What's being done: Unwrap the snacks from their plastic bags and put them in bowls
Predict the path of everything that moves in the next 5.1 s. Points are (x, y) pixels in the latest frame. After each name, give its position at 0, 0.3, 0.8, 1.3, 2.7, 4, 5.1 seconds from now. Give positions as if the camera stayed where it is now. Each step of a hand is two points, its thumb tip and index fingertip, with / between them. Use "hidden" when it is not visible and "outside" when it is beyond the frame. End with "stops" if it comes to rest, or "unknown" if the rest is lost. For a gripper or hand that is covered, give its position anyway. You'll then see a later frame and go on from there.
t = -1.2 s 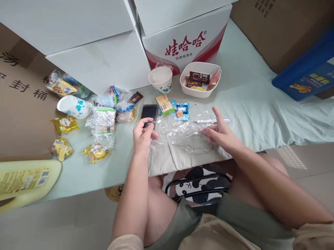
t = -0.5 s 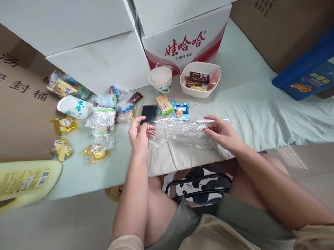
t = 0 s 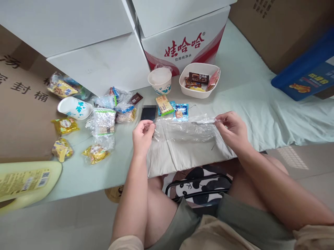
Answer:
empty clear plastic wrap: (185, 129) (185, 129) (186, 131) (186, 131) (181, 133) (180, 135) (179, 135)
left hand: (154, 124)/(152, 123) (152, 124)/(152, 127) (156, 125)/(157, 129) (158, 126)/(158, 130) (147, 125)/(148, 128) (146, 123)/(144, 128) (144, 125)/(143, 130)
right hand: (216, 122)/(214, 122) (218, 121)/(216, 121) (219, 121)/(217, 121) (217, 122)/(215, 122) (206, 130)/(205, 131) (208, 128)/(206, 129) (210, 127)/(207, 126)

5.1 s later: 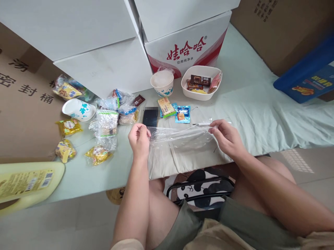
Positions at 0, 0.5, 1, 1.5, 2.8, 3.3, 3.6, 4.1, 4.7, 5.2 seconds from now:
empty clear plastic wrap: (182, 137) (180, 139) (192, 153) (191, 165) (187, 145) (188, 145) (188, 147) (186, 146) (190, 149) (187, 150)
left hand: (146, 127)/(146, 131) (145, 122)/(144, 129) (160, 124)/(158, 131) (172, 129)/(169, 135) (173, 130)/(165, 120) (179, 134)/(169, 123) (183, 136)/(176, 129) (181, 136)/(168, 118) (178, 138)/(174, 126) (167, 126)/(177, 130)
right hand: (212, 129)/(210, 128) (204, 140)/(200, 120) (217, 126)/(214, 119) (190, 155)/(186, 156) (190, 142)/(180, 136) (189, 141)/(183, 132) (189, 146)/(182, 136) (190, 140)/(186, 135) (195, 138)/(192, 140) (194, 143)/(192, 137)

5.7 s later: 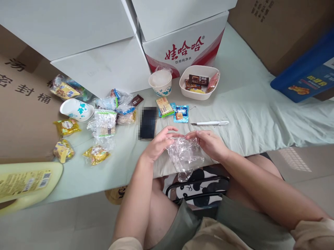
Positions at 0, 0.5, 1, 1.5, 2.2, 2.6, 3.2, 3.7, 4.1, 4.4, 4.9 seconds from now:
empty clear plastic wrap: (184, 154) (185, 154) (187, 154) (188, 158) (189, 161) (188, 163) (189, 157) (184, 144) (182, 140) stops
left hand: (175, 140)/(177, 132) (175, 139)/(174, 130) (176, 137)/(172, 130) (180, 139)/(178, 135) (183, 145)/(184, 140) (183, 145)/(184, 141) (182, 140)/(179, 139) (174, 133)/(171, 124) (176, 133)/(177, 132) (176, 132)/(174, 129) (176, 139)/(173, 139)
right hand: (194, 131)/(188, 140) (188, 144)/(185, 129) (188, 143)/(186, 132) (188, 143)/(185, 136) (187, 147)/(183, 145) (187, 149)/(184, 147) (187, 142)/(186, 137) (187, 140)/(189, 141) (188, 137)/(184, 132) (189, 136)/(187, 135) (191, 136)/(192, 138)

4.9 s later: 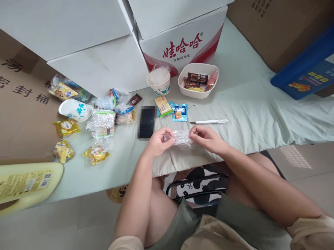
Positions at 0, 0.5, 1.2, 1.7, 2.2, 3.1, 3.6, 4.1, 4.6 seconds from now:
empty clear plastic wrap: (180, 138) (191, 128) (153, 114) hidden hidden hidden hidden hidden hidden
white paper cup with teal print: (159, 81) (159, 81) (159, 81) (162, 80) (162, 80) (265, 61) (227, 18) stops
left hand: (175, 139)/(172, 138) (190, 134)/(184, 123) (158, 108)/(147, 113) (161, 80)/(160, 76) (169, 79)/(167, 79) (250, 75)/(252, 75) (205, 125)/(207, 125) (183, 135)/(187, 137) (157, 131)/(159, 129)
right hand: (190, 136)/(190, 137) (193, 135)/(196, 134) (183, 140)/(179, 142) (180, 142)/(178, 145) (179, 141)/(176, 144) (209, 119)/(206, 124) (253, 110)/(249, 117) (237, 103)/(242, 93) (149, 127)/(139, 124)

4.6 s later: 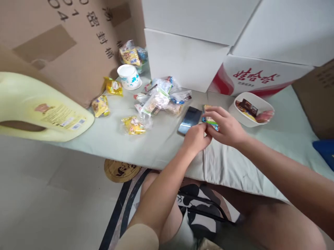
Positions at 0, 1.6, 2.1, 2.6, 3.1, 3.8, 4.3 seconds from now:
white paper cup with teal print: (129, 76) (229, 141) (226, 92) stops
plastic-wrapped green-edged cracker packs: (156, 101) (156, 101) (156, 101) (153, 108) (229, 123) (231, 129) (238, 139)
left hand: (207, 132)/(209, 131) (233, 140)/(228, 127) (212, 121)/(210, 125) (216, 141)/(215, 141) (227, 133)/(224, 133) (238, 137)/(225, 128) (243, 157)/(235, 141)
right hand: (210, 125)/(202, 118) (241, 146)/(234, 142) (236, 88)/(242, 80) (160, 103)/(153, 103) (224, 137)/(230, 124) (244, 150)/(246, 153) (250, 140)/(246, 129)

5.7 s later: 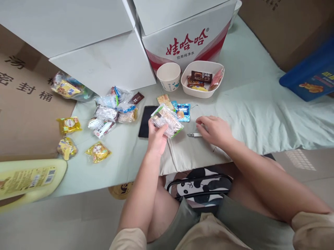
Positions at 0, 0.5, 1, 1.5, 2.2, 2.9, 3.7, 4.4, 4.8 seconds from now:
plastic-wrapped green-edged cracker packs: (166, 121) (165, 122) (168, 120) (175, 121) (177, 123) (178, 123) (178, 125) (177, 132) (182, 128)
white pen-style craft knife: (197, 135) (199, 139) (198, 124) (193, 124) (189, 132) (189, 130) (201, 116) (217, 119) (217, 119)
left hand: (169, 124)/(159, 117) (168, 124)/(158, 118) (172, 124)/(161, 116) (179, 127)/(167, 117) (182, 130)/(171, 118) (181, 128)/(171, 117) (180, 128)/(170, 118) (171, 125)/(167, 127) (158, 127)/(156, 122)
right hand: (198, 125)/(196, 124) (199, 139)/(202, 137) (197, 123)/(196, 130) (189, 130)/(192, 129) (186, 129)/(185, 138) (189, 132)/(190, 140) (204, 119)/(201, 118) (186, 142)/(180, 127) (207, 121)/(200, 114)

